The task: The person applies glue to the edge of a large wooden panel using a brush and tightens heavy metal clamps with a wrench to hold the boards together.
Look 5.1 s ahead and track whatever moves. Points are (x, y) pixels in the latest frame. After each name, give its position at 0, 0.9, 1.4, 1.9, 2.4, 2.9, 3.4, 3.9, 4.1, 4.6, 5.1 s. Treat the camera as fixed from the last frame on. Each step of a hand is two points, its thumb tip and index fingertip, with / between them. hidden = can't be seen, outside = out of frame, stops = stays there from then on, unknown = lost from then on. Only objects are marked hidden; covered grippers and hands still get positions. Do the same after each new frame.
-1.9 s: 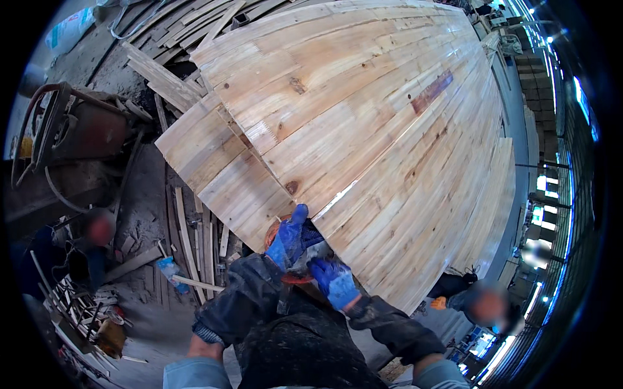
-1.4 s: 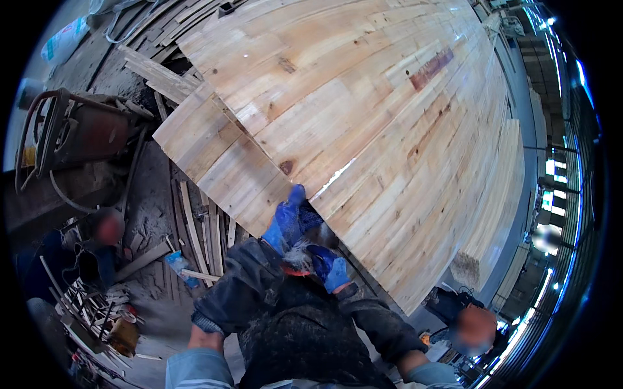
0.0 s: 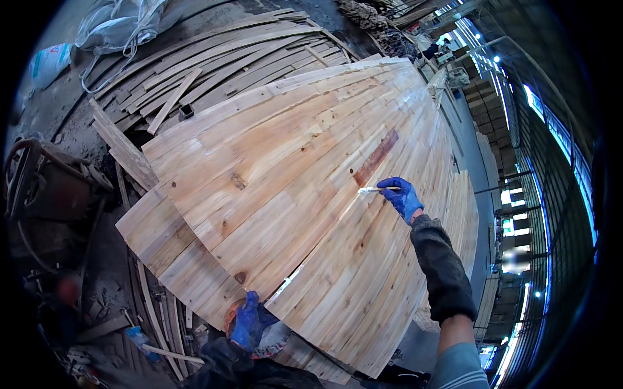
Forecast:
small wooden glue brush: (375, 190) (369, 194) (350, 214) (308, 268) (339, 230) (320, 255) (330, 251) (286, 295) (278, 306) (286, 300) (285, 290)
large wooden panel: (321, 199) (322, 200) (318, 200) (309, 201) (312, 197) (312, 197) (316, 199) (314, 197) (308, 200) (311, 199) (306, 200)
left hand: (250, 292)/(265, 290) (253, 294)/(267, 293) (254, 292)/(266, 292) (256, 291)/(270, 290) (260, 293)/(269, 292) (260, 291)/(271, 293) (262, 293)/(270, 292) (262, 291)/(277, 299) stops
right hand: (383, 191)/(380, 184) (378, 196)/(372, 191) (363, 213)/(358, 211) (330, 274)/(324, 272) (359, 235)/(350, 231) (342, 259)/(332, 251) (342, 255)/(349, 252) (302, 300)/(308, 295) (296, 309)/(303, 303) (295, 291)/(304, 295) (296, 291)/(295, 282)

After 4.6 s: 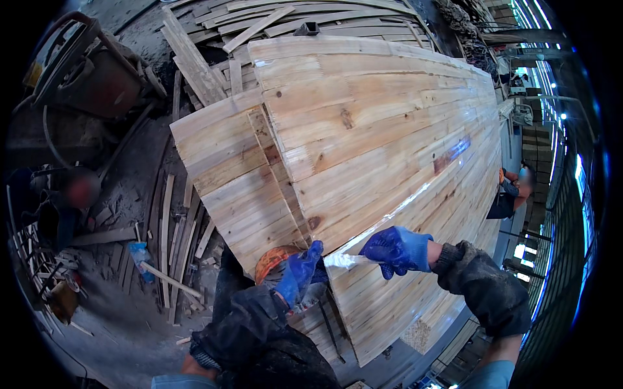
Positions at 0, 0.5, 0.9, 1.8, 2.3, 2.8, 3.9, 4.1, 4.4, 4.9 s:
small wooden glue brush: (352, 261) (354, 250) (331, 279) (351, 262) (402, 217) (355, 263) (332, 315) (349, 299) (417, 225) (419, 144)
large wooden panel: (394, 167) (392, 166) (395, 166) (391, 168) (392, 169) (389, 178) (405, 176) (409, 171) (418, 168) (398, 159)
left hand: (316, 246)/(321, 253) (316, 244)/(321, 253) (317, 245)/(319, 257) (313, 241)/(320, 250) (311, 243)/(317, 252) (306, 243)/(314, 248) (280, 162)/(291, 170) (282, 177)/(289, 188) (299, 196)/(295, 208) (306, 206)/(304, 212)
right hand: (368, 254)/(370, 261) (366, 254)/(365, 244) (354, 284)/(360, 257) (364, 267)/(355, 252) (413, 220)/(412, 219) (370, 267)/(366, 260) (332, 327)/(337, 313) (351, 311)/(356, 294) (418, 249)/(418, 233) (429, 152)/(431, 152)

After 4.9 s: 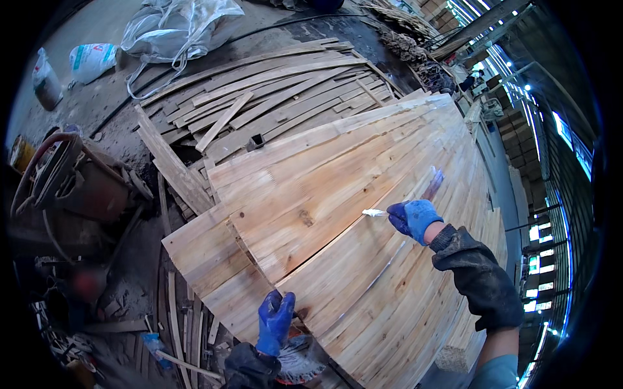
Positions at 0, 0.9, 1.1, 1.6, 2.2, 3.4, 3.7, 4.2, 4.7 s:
small wooden glue brush: (382, 214) (309, 366) (314, 356) hidden hidden hidden hidden (272, 353) (327, 354)
orange glue pot with handle: (298, 360) (294, 355) (291, 351) (291, 348) (282, 348) (280, 352) (276, 350) (287, 355) (295, 352)
large wooden panel: (370, 229) (397, 258) (397, 258) (397, 258) (397, 258) (397, 258) (397, 258) (397, 258) (399, 233)
left hand: (290, 296)/(290, 301) (270, 380)/(258, 365) (271, 375)/(259, 360) (276, 375)/(266, 365) (258, 367)/(250, 356) (254, 370)/(252, 361) (244, 369)/(248, 361) (257, 372)/(258, 365) (256, 272)/(262, 277)
right hand: (394, 217)/(396, 216) (316, 374)/(315, 365) (318, 364)/(319, 356) (290, 346)/(290, 347) (281, 348)/(285, 337) (260, 358)/(257, 358) (260, 351)/(254, 353) (273, 361)/(271, 360) (338, 368)/(326, 362)

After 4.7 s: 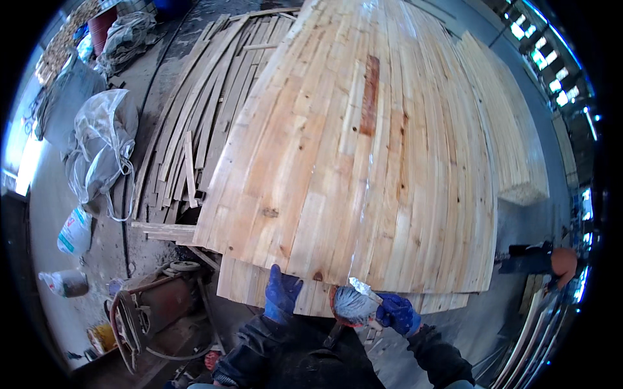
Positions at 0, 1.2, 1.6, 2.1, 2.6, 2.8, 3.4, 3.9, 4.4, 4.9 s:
small wooden glue brush: (370, 293) (326, 141) (323, 165) (322, 140) (311, 203) (319, 265) hidden hidden hidden (365, 294)
large wooden panel: (360, 151) (344, 148) (344, 152) (345, 149) (350, 164) (345, 165) (346, 175) (348, 173) (348, 174) (350, 161)
left hand: (275, 270)/(286, 266) (301, 270)/(321, 273) (302, 269)/(320, 267) (307, 269)/(325, 275) (303, 269)/(322, 263) (289, 265)/(314, 257) (284, 268)/(309, 263) (283, 267)/(305, 261) (282, 267)/(304, 261) (297, 271)/(317, 267)
right hand: (385, 300)/(376, 298) (333, 137)/(332, 132) (333, 163)/(330, 158) (331, 140)/(329, 136) (321, 203)/(319, 197) (337, 270)/(328, 260) (364, 312)/(369, 313) (374, 301)/(378, 303) (356, 316)/(360, 316) (380, 302)/(376, 297)

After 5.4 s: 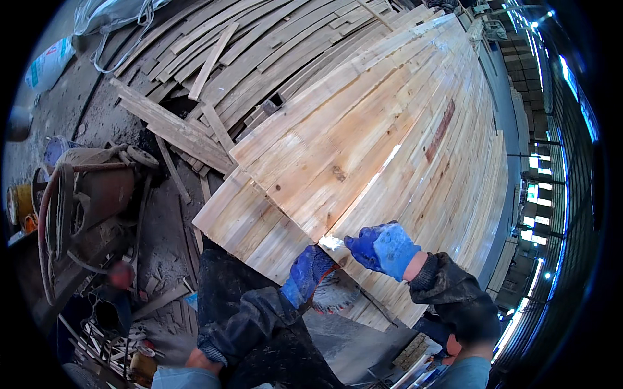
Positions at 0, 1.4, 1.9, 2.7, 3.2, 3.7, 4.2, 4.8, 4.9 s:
small wooden glue brush: (339, 243) hidden hidden hidden (367, 274) (382, 212) (351, 227) (381, 189) (366, 208)
left hand: (333, 255)/(336, 246) (296, 246)/(306, 243) (296, 316)/(291, 301) (293, 306)/(288, 291) (301, 242)/(304, 238) (327, 256)/(325, 257) stops
right hand: (359, 251)/(351, 241) (328, 287)/(328, 288) (311, 304)/(311, 295) (328, 301)/(325, 295) (387, 284)/(379, 272) (401, 219)/(396, 208) (369, 239)/(361, 228) (390, 203)/(387, 197) (376, 220)/(373, 213)

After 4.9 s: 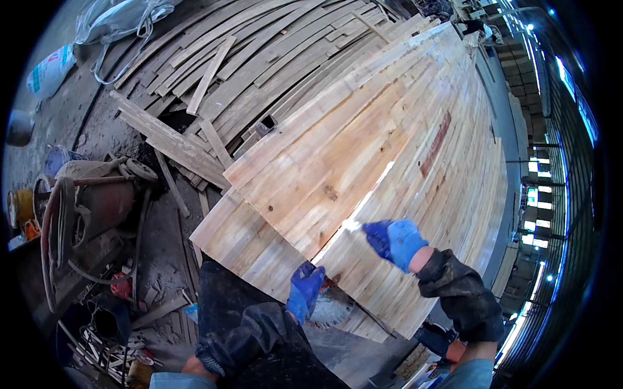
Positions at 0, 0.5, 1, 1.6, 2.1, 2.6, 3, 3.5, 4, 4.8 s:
small wooden glue brush: (358, 226) (375, 197) (342, 239) (352, 234) (363, 226) (352, 272) (327, 300) hidden hidden hidden
large wooden panel: (389, 181) (387, 178) (384, 179) (388, 185) (389, 185) (387, 182) (394, 178) (415, 178) (407, 187) (417, 198)
left hand: (322, 269)/(321, 271) (322, 268)/(322, 269) (323, 273)/(323, 268) (324, 274)/(324, 269) (326, 272)/(325, 272) (313, 264)/(313, 265) (316, 275)/(316, 277) (319, 266)/(324, 268) (314, 256)/(323, 254) (347, 302)/(350, 305)
right hand: (368, 237)/(365, 230) (383, 211)/(382, 205) (357, 248)/(353, 241) (366, 233)/(369, 234) (382, 228)/(373, 228) (376, 285)/(368, 282) (328, 313)/(330, 307) (334, 320)/(338, 309) (343, 358)/(346, 354) (410, 337)/(420, 334)

